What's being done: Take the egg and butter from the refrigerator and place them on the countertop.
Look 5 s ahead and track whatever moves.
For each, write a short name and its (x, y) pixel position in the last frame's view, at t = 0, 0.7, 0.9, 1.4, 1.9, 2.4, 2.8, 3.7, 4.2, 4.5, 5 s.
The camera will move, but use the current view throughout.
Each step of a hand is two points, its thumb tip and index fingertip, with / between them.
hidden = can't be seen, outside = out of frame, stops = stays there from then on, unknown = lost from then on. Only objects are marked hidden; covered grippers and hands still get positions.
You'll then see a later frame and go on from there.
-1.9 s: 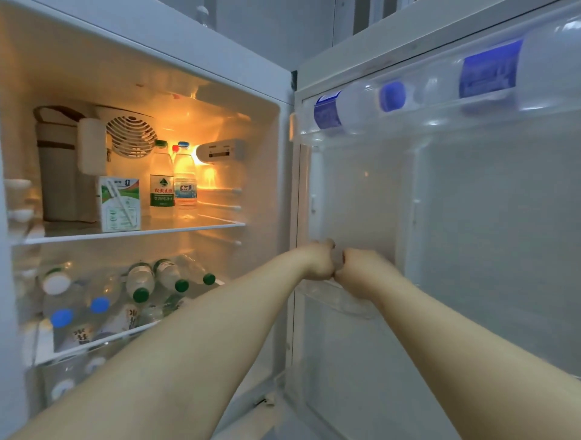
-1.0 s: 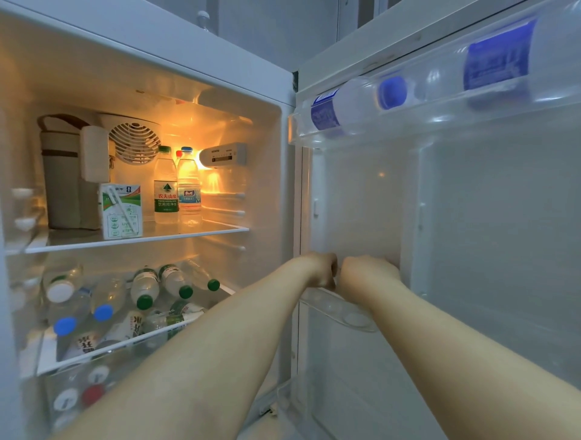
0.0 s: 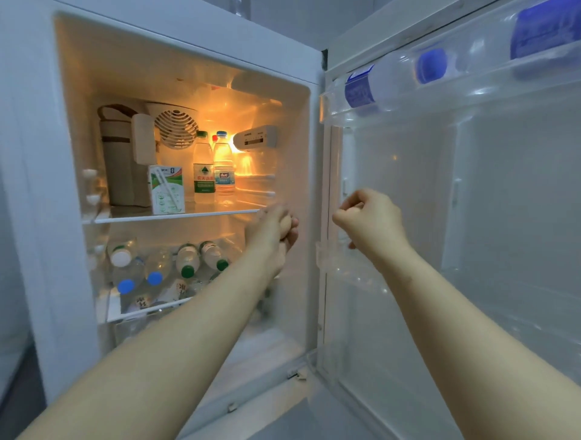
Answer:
left hand: (288, 209)/(287, 207) outside unknown
right hand: (342, 212)/(338, 212) outside unknown

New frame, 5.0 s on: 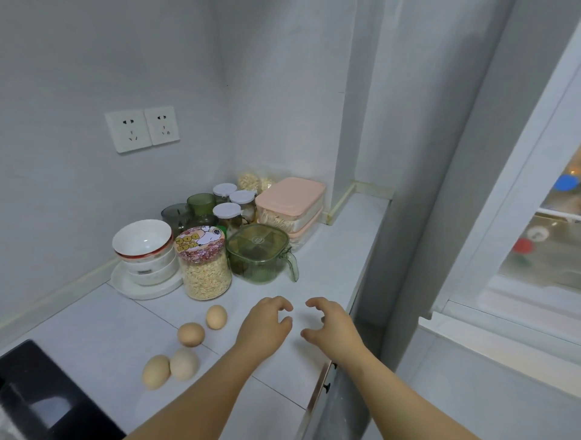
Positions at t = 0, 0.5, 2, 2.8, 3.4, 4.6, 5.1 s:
left hand: (289, 312)/(292, 301) (505, 343)/(511, 335) unknown
right hand: (301, 326)/(304, 296) (562, 376)/(560, 358) unknown

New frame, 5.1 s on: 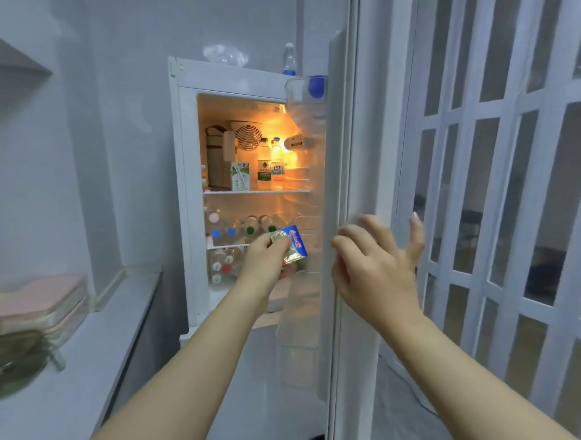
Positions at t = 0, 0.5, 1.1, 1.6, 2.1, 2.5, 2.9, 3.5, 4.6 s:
blue and gold butter packet: hidden hidden hidden hidden hidden hidden (64, 324) outside outside
blue and gold butter packet: (290, 244) (197, 238) (144, 242) (158, 255) (151, 256) (127, 265) (78, 322) (6, 439) outside
refrigerator door: (350, 227) (300, 209) (242, 203) (237, 216) (233, 208) (224, 212) (224, 212) (224, 212) hidden
left hand: (285, 237)/(294, 241) (191, 233)/(200, 234) (141, 237)/(146, 237) (156, 254)/(160, 253) (149, 255)/(154, 255) (122, 262)/(129, 262) (67, 319)/(76, 318) outside outside
right hand: (351, 245)/(344, 245) (230, 269)/(229, 267) (177, 248)/(177, 246) (184, 259)/(179, 252) (179, 250)/(166, 237) (140, 254)/(138, 265) (80, 323)/(91, 321) (18, 432)/(24, 424) outside

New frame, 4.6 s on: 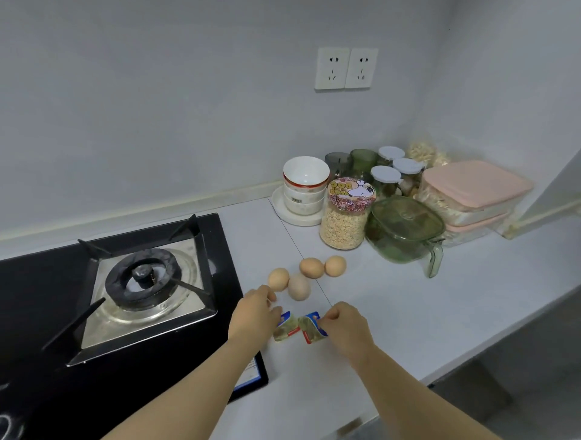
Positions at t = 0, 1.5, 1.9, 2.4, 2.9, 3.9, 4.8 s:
tan egg: (279, 279) (274, 277) (275, 277) (275, 277) (273, 284) (88, 309) hidden
pale egg: (299, 287) (298, 282) (304, 281) (306, 285) (307, 287) (150, 295) hidden
left hand: (276, 302)/(273, 294) (281, 285)/(272, 265) (279, 272)/(281, 260) (276, 259)/(280, 265) (272, 277)/(277, 269) (94, 296)/(108, 289) unknown
right hand: (325, 318)/(325, 319) (293, 295)/(292, 270) (296, 284)/(297, 268) (299, 275)/(298, 270) (300, 285)/(297, 274) (140, 282)/(136, 283) unknown

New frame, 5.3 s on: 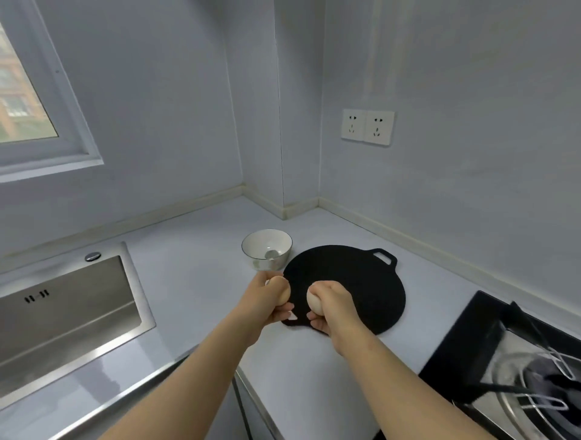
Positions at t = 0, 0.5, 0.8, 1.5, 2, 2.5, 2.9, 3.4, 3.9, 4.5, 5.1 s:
tan egg: (281, 290) (248, 257) (233, 252) (238, 271) (240, 270) (239, 266) (244, 269) stops
pale egg: (315, 300) (290, 269) (278, 264) (260, 276) stops
white bowl with spoon: (267, 249) (267, 249) (267, 249) (267, 249) (267, 249) (267, 249) (266, 245) (271, 242) (288, 225) (309, 207) (307, 210)
left hand: (283, 280)/(286, 274) (252, 251)/(254, 251) (240, 249)/(243, 248) (244, 280)/(247, 266) (244, 279)/(250, 266) (248, 270)/(248, 258) (255, 256)/(249, 231) (267, 254)/(260, 226) (283, 235)/(278, 212) (304, 216)/(297, 204) (296, 231)/(296, 232)
right hand: (312, 289)/(311, 285) (289, 260)/(289, 260) (280, 259)/(278, 259) (253, 281)/(265, 273) (256, 282)/(262, 274) (257, 275)/(270, 270) (262, 262)/(285, 248) (269, 251)/(287, 240) (284, 231)/(302, 225) (307, 213)/(321, 213) (312, 244)/(323, 240)

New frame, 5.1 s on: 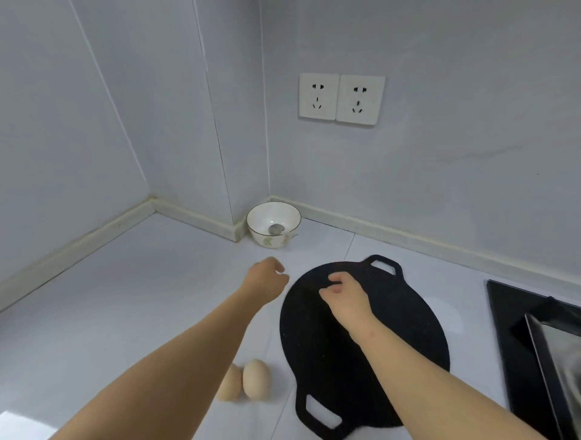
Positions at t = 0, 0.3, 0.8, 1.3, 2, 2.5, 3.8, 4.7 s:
black round griddle pan: (363, 343) (359, 339) (401, 353) (387, 347) (376, 335) (375, 317) (381, 296) (386, 296)
left hand: (284, 271)/(280, 268) (309, 299)/(301, 297) (354, 324)/(341, 295) (393, 375)/(375, 324) (386, 368)/(364, 320) (382, 373)/(370, 324) (411, 332)/(403, 309) (258, 390)/(240, 352)
right hand: (321, 290)/(327, 274) (370, 328)/(375, 311) (403, 354)/(408, 337) (402, 357)/(409, 329) (375, 392)/(389, 347) (411, 392)/(416, 336) (438, 332)/(443, 311) (246, 400)/(253, 338)

